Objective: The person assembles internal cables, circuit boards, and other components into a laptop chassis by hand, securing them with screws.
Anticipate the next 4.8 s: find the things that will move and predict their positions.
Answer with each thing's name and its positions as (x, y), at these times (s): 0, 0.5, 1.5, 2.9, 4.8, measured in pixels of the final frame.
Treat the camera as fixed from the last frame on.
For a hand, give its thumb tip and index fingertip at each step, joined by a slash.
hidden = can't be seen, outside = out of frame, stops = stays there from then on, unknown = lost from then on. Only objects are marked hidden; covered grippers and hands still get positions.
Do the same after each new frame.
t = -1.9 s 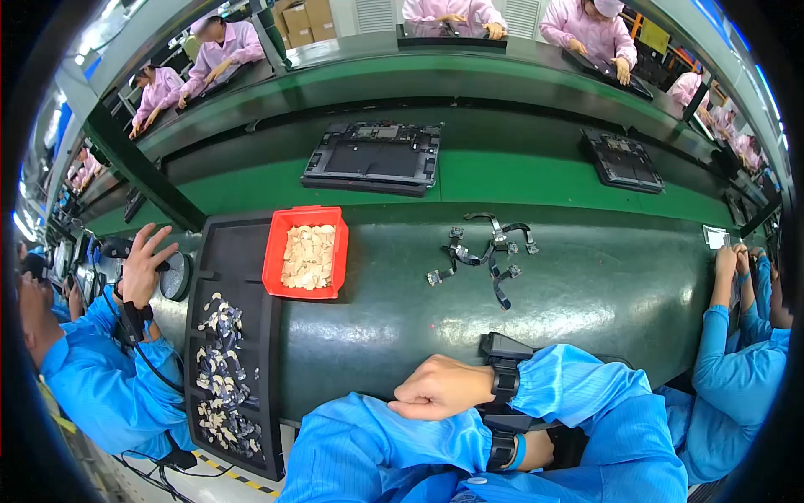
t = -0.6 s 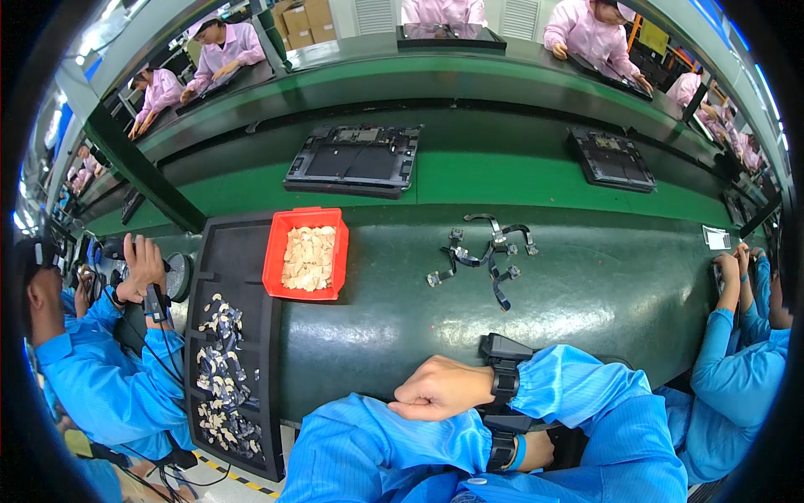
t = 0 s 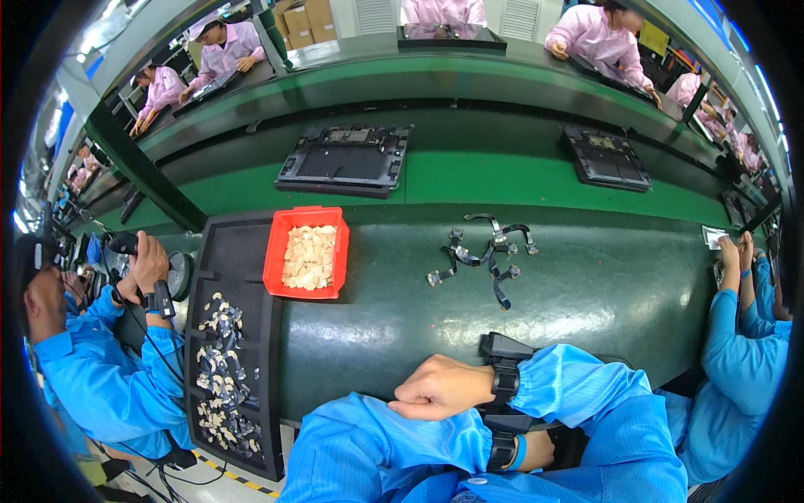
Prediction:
open gray laptop chassis: (605, 158) (605, 158) (605, 158) (605, 158) (559, 129)

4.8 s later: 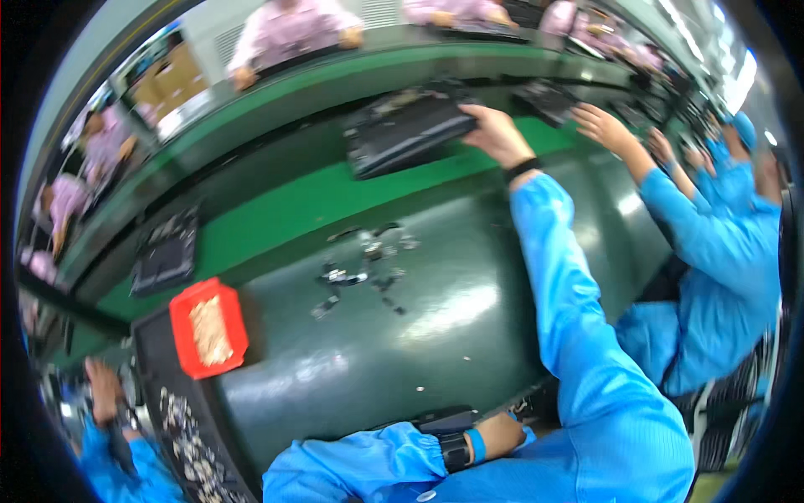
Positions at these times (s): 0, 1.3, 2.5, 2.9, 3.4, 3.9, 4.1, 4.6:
open gray laptop chassis: (410, 127) (509, 279) (534, 313) (524, 309) (500, 318) (537, 282) (533, 281) (532, 287)
left hand: (509, 445)/(503, 443) (491, 435)/(471, 440) (454, 434)/(454, 426) (492, 442)/(496, 434) (533, 445)/(541, 437) (427, 497)/(427, 485) (310, 499)/(307, 490) (191, 433)/(193, 437)
right hand: (463, 108)/(457, 114) (575, 259)/(572, 257) (612, 291)/(608, 289) (606, 292)/(602, 288) (588, 300)/(588, 291) (616, 271)/(613, 262) (609, 272)/(606, 263) (607, 277)/(605, 268)

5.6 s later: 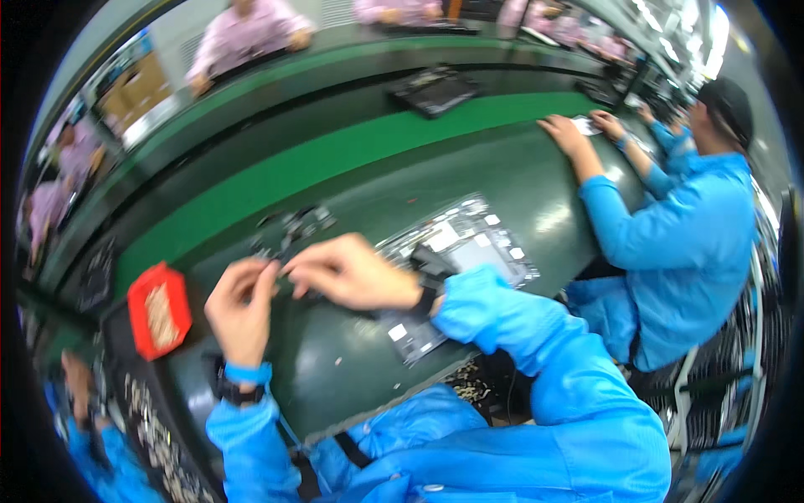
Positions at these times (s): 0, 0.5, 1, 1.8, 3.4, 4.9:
black flex cable with small module: (279, 269) (285, 293) (293, 295) (332, 292) (339, 302) (350, 283)
left hand: (271, 269)/(267, 263) (287, 304)/(282, 282) (285, 306)/(286, 296) (187, 285)/(182, 281) (330, 304)/(320, 311) (355, 304)/(354, 297)
right hand: (301, 274)/(290, 272) (306, 304)/(292, 295) (314, 306)/(303, 298) (344, 296)/(335, 288) (353, 302)/(342, 299) (352, 282)/(329, 273)

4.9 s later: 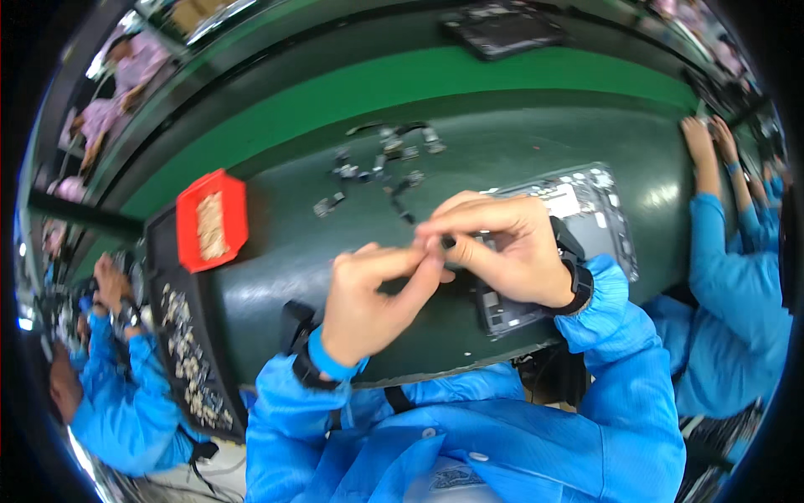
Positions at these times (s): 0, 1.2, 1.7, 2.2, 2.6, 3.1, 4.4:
black flex cable with small module: (442, 243) (612, 277) (620, 271) (603, 272) stops
left hand: (440, 267)/(441, 258) (546, 284)/(567, 250) (557, 284)/(586, 258) (555, 277)/(581, 251) (556, 279)/(581, 251) (560, 277)/(581, 249) (561, 268)/(572, 244)
right hand: (445, 244)/(421, 228) (607, 260)/(604, 263) (620, 251)/(615, 253) (602, 255)/(599, 256) (599, 254)/(597, 259) (600, 253)/(598, 256) (594, 251)/(594, 255)

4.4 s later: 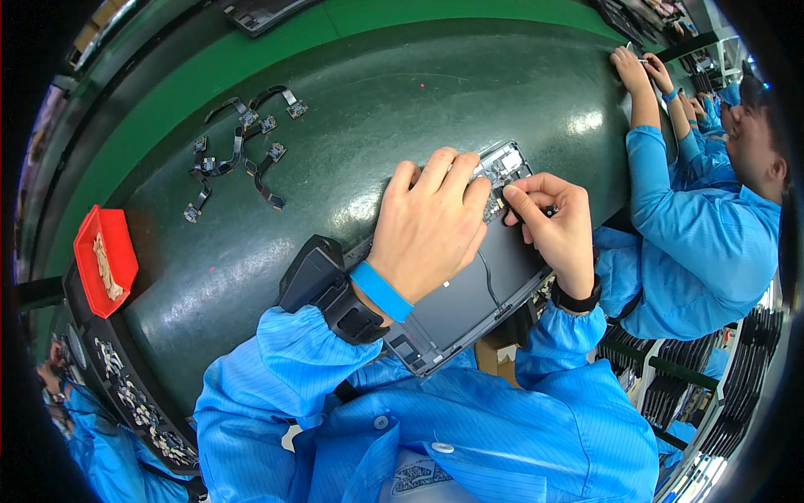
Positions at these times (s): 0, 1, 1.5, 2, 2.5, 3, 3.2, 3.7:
black flex cable with small module: (516, 210) (515, 210) (515, 208) (538, 212) hidden hidden hidden hidden
left hand: (468, 217)/(477, 187) (472, 222)/(486, 201) (471, 219)/(484, 199) (527, 224)/(534, 194) (520, 222)/(523, 211) (524, 216)/(525, 207) stops
right hand: (508, 190)/(509, 194) (508, 194)/(507, 196) (521, 184)/(512, 192) (552, 195)/(543, 210) (557, 184)/(541, 185) (557, 185)/(542, 185) unknown

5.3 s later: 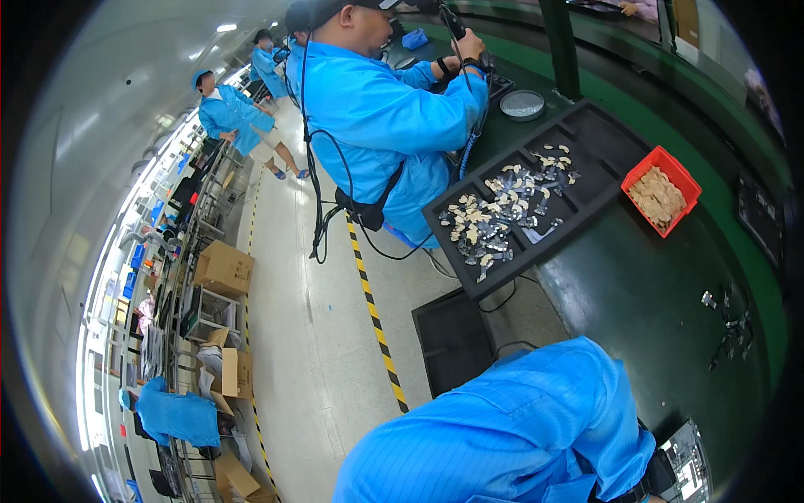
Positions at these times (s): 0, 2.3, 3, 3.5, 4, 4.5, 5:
open gray laptop chassis: (685, 472) (670, 499) (654, 494) stops

